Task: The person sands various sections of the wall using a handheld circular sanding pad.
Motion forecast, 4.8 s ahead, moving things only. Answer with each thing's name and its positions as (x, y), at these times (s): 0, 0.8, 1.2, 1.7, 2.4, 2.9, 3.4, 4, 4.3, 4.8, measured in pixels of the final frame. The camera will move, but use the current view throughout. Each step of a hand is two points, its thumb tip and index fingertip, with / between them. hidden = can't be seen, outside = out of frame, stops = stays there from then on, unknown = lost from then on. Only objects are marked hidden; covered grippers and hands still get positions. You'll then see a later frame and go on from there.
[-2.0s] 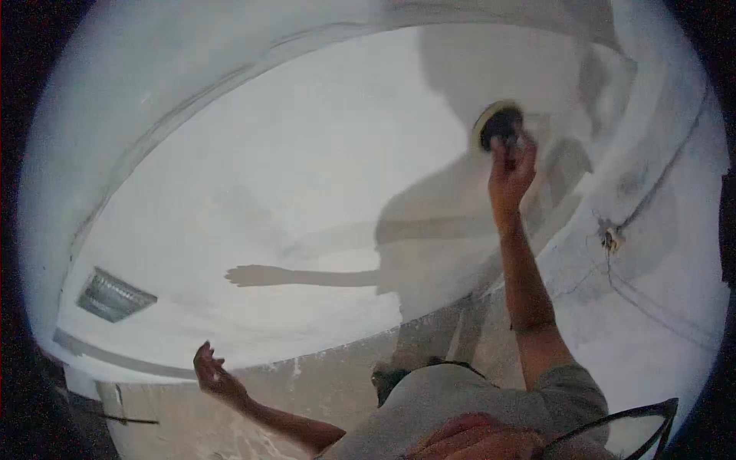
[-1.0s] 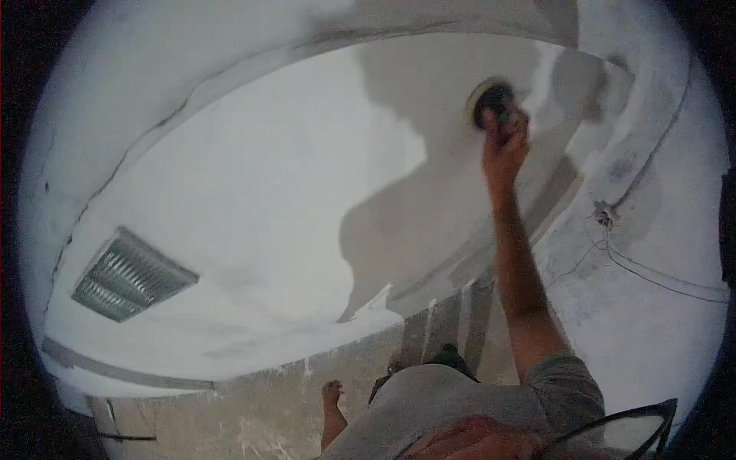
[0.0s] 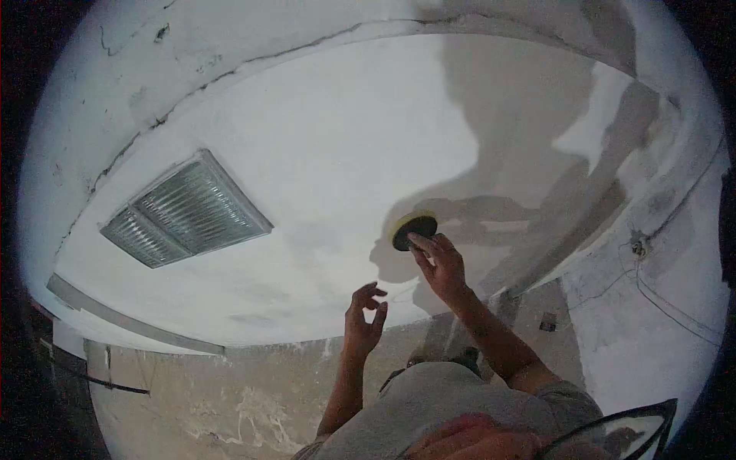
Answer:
black and yellow circular sanding pad: (414, 230) (380, 216) (382, 217) (336, 207) (257, 182) (239, 156) (292, 241) (278, 248) (254, 254) (259, 256)
left hand: (385, 303)/(376, 285) (391, 255)/(376, 222) (388, 239)/(382, 218) (343, 225)/(321, 215) (276, 184)/(240, 182) (264, 163)/(227, 159) (307, 248)/(290, 244) (287, 256)/(266, 255) (263, 258)/(245, 259) (262, 260)/(248, 261)
right hand: (416, 250)/(415, 233) (391, 254)/(383, 225) (440, 276)/(440, 251) (480, 291)/(486, 273) (470, 291)/(470, 279) (460, 291)/(459, 281) (464, 297)/(461, 289) (449, 304)/(448, 296) (446, 306)/(446, 297) (445, 315)/(444, 305)

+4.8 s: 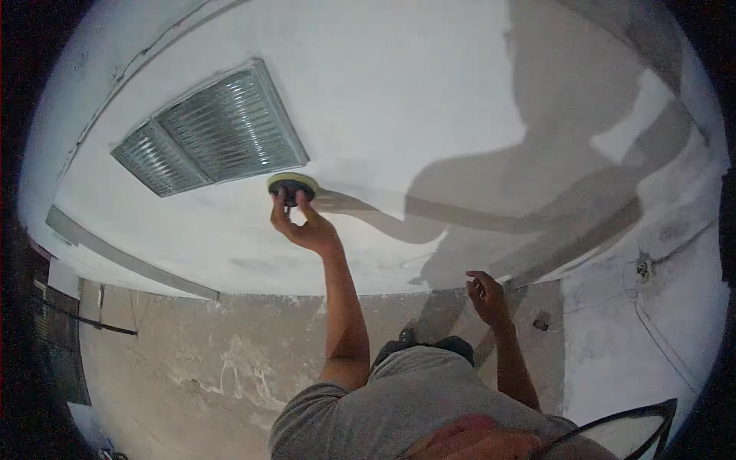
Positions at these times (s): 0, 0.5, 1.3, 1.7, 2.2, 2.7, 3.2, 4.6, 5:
black and yellow circular sanding pad: (292, 189) (250, 203) (195, 209) (167, 214) (148, 208) (127, 183) (129, 180) (178, 204) (202, 199)
left hand: (295, 194)/(278, 193) (256, 209)/(238, 210) (203, 215)/(186, 213) (177, 219)/(162, 217) (158, 215)/(144, 211) (137, 188)/(122, 185) (139, 184)/(123, 181) (190, 212)/(172, 209) (218, 207)/(194, 204)
right hand: (470, 283)/(470, 273) (472, 318)/(475, 307) (403, 352)/(411, 344) (337, 330)/(347, 324) (280, 325)/(283, 317) (270, 313)/(275, 306) (277, 325)/(281, 317) (285, 336)/(292, 328) (288, 335)/(295, 327)

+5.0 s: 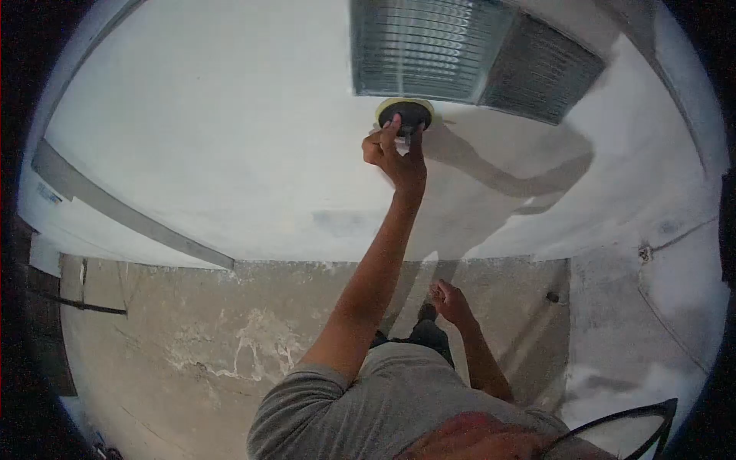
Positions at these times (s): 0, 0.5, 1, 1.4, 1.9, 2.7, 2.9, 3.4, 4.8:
black and yellow circular sanding pad: (404, 115) (464, 117) (547, 142) (547, 141) (536, 139) (566, 142) (582, 129) (633, 91) (612, 86)
left hand: (417, 131)/(399, 117) (479, 127)/(458, 120) (544, 157)/(544, 143) (546, 155)/(548, 144) (538, 156)/(540, 141) (529, 189)/(533, 173) (459, 242)/(459, 229) (351, 316)/(345, 310) (313, 306)/(312, 303)
right hand: (431, 292)/(433, 284) (479, 286)/(479, 278) (522, 274)/(521, 268) (526, 268)/(525, 263) (535, 253)/(534, 247) (562, 156)/(572, 143) (575, 141)/(586, 131) (625, 92)/(635, 96) (607, 90)/(617, 101)

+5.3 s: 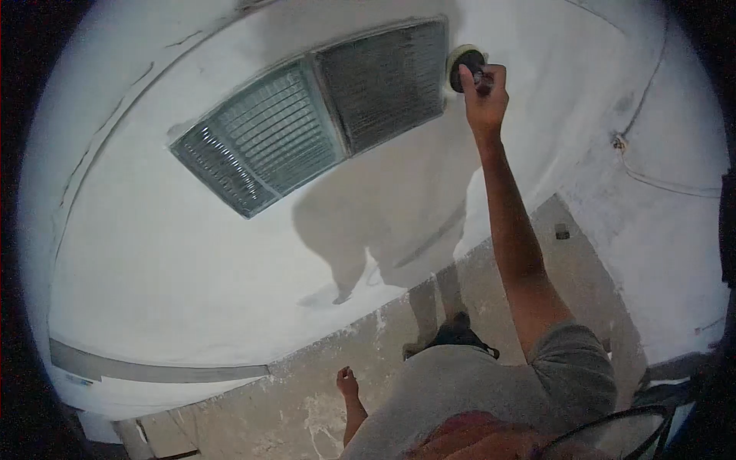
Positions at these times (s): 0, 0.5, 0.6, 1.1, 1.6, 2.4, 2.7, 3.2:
black and yellow circular sanding pad: (467, 68) (471, 100) (465, 108) (475, 118) (518, 92) (552, 56) (545, 65) (540, 85)
left hand: (349, 369)/(347, 366) (351, 371)/(349, 369) (352, 371)/(350, 369) (360, 366)/(358, 363) (386, 350)/(384, 348) (420, 297)/(417, 294) (434, 281)/(431, 280) (437, 290)/(434, 288)
right hand: (464, 72)/(480, 77) (467, 106)/(482, 109) (462, 116)/(477, 118) (471, 125)/(483, 129) (515, 96)/(523, 101) (552, 57)/(557, 64) (546, 63)/(554, 68) (541, 86)/(548, 92)

